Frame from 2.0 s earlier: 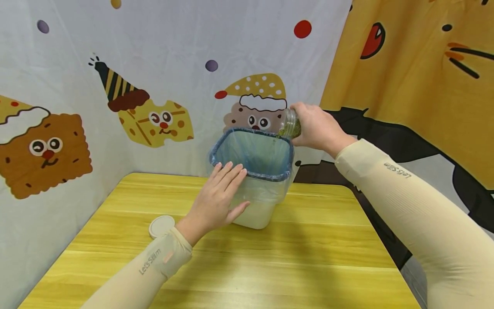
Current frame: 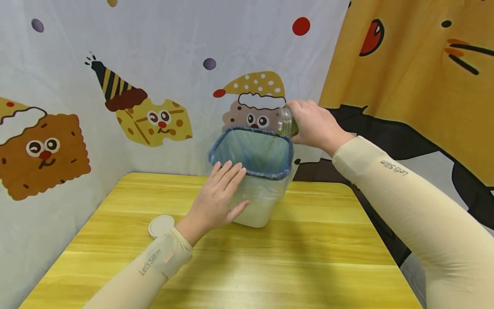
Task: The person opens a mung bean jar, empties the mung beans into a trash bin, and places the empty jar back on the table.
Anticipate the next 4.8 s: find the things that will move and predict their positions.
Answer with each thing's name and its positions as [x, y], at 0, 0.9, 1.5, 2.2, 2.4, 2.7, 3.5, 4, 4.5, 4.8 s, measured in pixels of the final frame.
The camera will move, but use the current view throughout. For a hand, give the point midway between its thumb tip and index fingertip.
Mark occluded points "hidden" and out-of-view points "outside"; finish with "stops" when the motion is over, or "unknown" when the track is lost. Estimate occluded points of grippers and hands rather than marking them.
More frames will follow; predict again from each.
small clear jar: [291, 121] [294, 119] [292, 118] [291, 117] [291, 118] [291, 118] [288, 119] [284, 121] [274, 128] [266, 140]
right hand: [291, 124] [292, 121] [291, 121] [290, 120] [291, 119] [291, 120] [288, 121] [279, 115] [268, 121] [258, 136]

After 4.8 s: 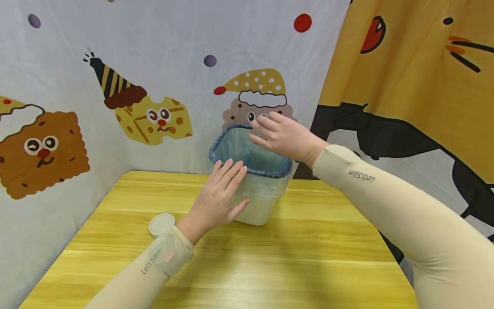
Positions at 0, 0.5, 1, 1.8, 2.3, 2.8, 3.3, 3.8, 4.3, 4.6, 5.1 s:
small clear jar: [267, 138] [260, 150] [259, 150] [262, 145] [291, 126] [310, 167] [300, 188] [296, 208] [292, 218] [288, 224] [274, 234]
right hand: [259, 134] [254, 154] [253, 155] [257, 137] [289, 125] [309, 160] [298, 187] [296, 204] [294, 217] [288, 223] [273, 234]

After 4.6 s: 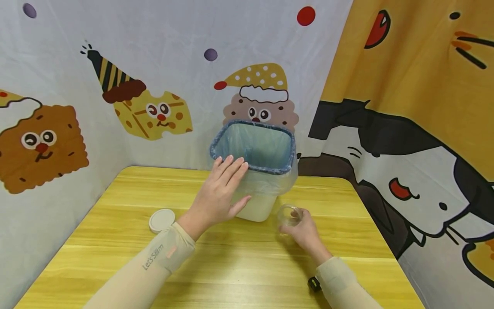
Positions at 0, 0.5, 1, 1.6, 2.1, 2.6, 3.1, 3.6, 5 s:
small clear jar: [288, 221] [274, 231] [265, 235] stops
left hand: [250, 182] [250, 182] [249, 182] [249, 182] [250, 182] [250, 182] [245, 194] [230, 236] [185, 244]
right hand: [288, 220] [273, 231] [264, 237] [268, 234] [291, 228] [295, 234] [295, 239] [295, 243] [330, 247]

